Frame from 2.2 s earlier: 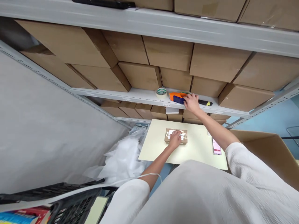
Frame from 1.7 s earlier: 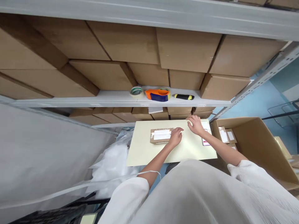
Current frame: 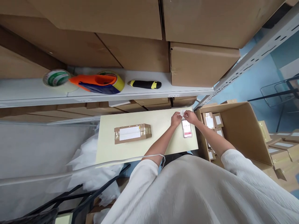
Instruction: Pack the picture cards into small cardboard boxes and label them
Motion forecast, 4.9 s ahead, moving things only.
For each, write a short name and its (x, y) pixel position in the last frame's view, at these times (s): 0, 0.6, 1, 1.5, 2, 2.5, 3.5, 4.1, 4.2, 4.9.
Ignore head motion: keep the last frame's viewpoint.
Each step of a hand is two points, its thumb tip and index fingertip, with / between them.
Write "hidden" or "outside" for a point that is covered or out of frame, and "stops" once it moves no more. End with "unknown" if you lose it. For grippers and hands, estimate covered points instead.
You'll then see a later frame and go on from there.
white adhesive label: (184, 116) (184, 115) (184, 117) (185, 116) (184, 115) (179, 114) (165, 124) (130, 140) (125, 144) (120, 142)
white label backing paper: hidden hidden hidden hidden hidden (191, 112) hidden (186, 116) stops
left hand: (181, 117)/(181, 114) (180, 117)/(180, 114) (175, 118)/(175, 115) (180, 119)/(180, 115) (178, 119)/(177, 115) (170, 119)/(169, 114) (161, 121)/(158, 118) (128, 132)/(126, 123) (122, 133)/(123, 127) (121, 140)/(118, 136)
right hand: (185, 116)/(184, 116) (187, 114)/(186, 114) (191, 113)/(189, 114) (186, 112)/(187, 113) (189, 112)/(189, 113) (197, 111)/(197, 112) (175, 120)/(175, 120) (147, 132)/(147, 131) (145, 132)/(144, 131) (138, 134)/(139, 127)

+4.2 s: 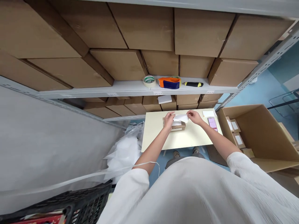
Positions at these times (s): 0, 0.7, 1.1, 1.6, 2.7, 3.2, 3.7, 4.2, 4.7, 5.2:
small taped cardboard box: (175, 124) (175, 124) (175, 124) (174, 124) (175, 124) (187, 126) (219, 125) (256, 136) (257, 144) (249, 146)
white adhesive label: (181, 118) (173, 121) (173, 122) (174, 122) (175, 123) (187, 124) (221, 124) (259, 135) (261, 143) (251, 145)
left hand: (174, 115)/(173, 112) (167, 124)/(166, 120) (167, 124)/(166, 120) (166, 124)/(168, 121) (172, 131)/(169, 118) (183, 132)/(181, 118) (214, 130)/(214, 117) (245, 135)/(251, 127) (248, 137)/(255, 135) (243, 142)/(244, 140)
right hand: (188, 115)/(187, 115) (180, 119)/(180, 115) (180, 119)/(180, 116) (180, 120)/(179, 118) (180, 131)/(182, 117) (191, 135)/(194, 121) (221, 135)/(229, 124) (257, 145)/(269, 138) (257, 150)/(270, 148) (248, 151)/(259, 149)

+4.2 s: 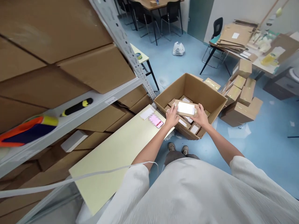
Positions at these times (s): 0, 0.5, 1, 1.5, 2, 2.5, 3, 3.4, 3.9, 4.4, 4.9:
small taped cardboard box: (186, 110) (197, 110) (198, 112) (196, 114) (196, 114) (197, 117) (198, 119) stops
white adhesive label: (186, 108) (198, 109) (198, 112) (196, 113) (196, 113) (197, 116) (197, 118) (196, 120) stops
left hand: (177, 117)/(178, 105) (188, 112)/(192, 105) (192, 114)/(193, 111) (191, 117)/(193, 114) (186, 118)/(189, 114) (187, 121)/(191, 115) (187, 121)/(191, 116) (187, 121)/(191, 116) (185, 121)/(189, 118) (188, 116)/(190, 113) (182, 114)/(184, 109)
right hand: (190, 117)/(194, 105) (198, 117)/(206, 107) (199, 118)/(205, 111) (199, 117)/(202, 111) (198, 119)/(201, 112) (199, 120)/(203, 115) (195, 123)/(200, 116) (193, 122)/(199, 119) (193, 123)/(198, 119) (194, 120)/(196, 118) (196, 118)/(197, 115)

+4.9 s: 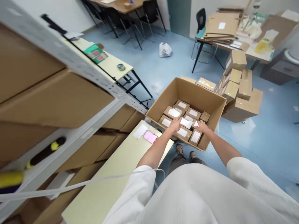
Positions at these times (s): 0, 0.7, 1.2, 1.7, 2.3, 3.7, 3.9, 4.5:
left hand: (180, 125)/(182, 118) (152, 162)/(149, 152) outside outside unknown
right hand: (197, 126)/(197, 122) (165, 144)/(162, 139) outside outside unknown

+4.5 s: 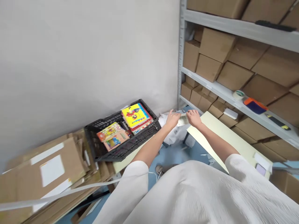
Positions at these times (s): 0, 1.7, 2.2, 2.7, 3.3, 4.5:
stack of picture cards: (183, 118) (207, 122) (207, 124) (208, 124) (203, 121) (204, 123)
left hand: (177, 118)/(182, 116) (196, 129)/(203, 128) (198, 129)/(204, 127) (199, 130)/(205, 128) (200, 123)/(201, 121) (202, 122)/(202, 122)
right hand: (188, 116)/(186, 114) (203, 131)/(204, 129) (206, 128)/(208, 129) (208, 127)/(210, 128) (206, 127)/(205, 127) (206, 127)/(204, 126)

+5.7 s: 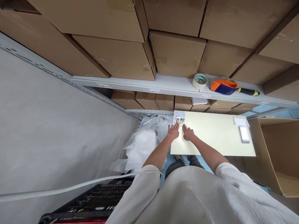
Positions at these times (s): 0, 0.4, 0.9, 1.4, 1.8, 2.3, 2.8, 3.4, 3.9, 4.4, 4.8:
orange and blue tape dispenser: (224, 86) (224, 86) (224, 86) (224, 86) (224, 86) (224, 86) (224, 86) (222, 86) (233, 112) (228, 128) (228, 129)
black and yellow utility knife: (249, 91) (249, 91) (249, 91) (244, 90) (247, 120) (237, 139) (240, 143) stops
left hand: (180, 131)/(180, 123) (181, 134)/(182, 127) (199, 137)/(200, 133) (214, 144)/(215, 140) (216, 145)/(217, 141) (214, 147)/(214, 143) (210, 145)/(211, 141) (200, 142)/(201, 138) (205, 143)/(207, 140) (206, 149)/(208, 145) (206, 150)/(207, 146)
right hand: (183, 135)/(181, 126) (197, 133)/(195, 127) (245, 105)/(244, 100) (245, 91)/(245, 90) (246, 124)/(247, 120) (236, 143)/(236, 141) (238, 124)/(236, 122) (228, 90)/(226, 85) (236, 119)/(234, 115) (229, 133)/(228, 131) (227, 134)/(227, 132)

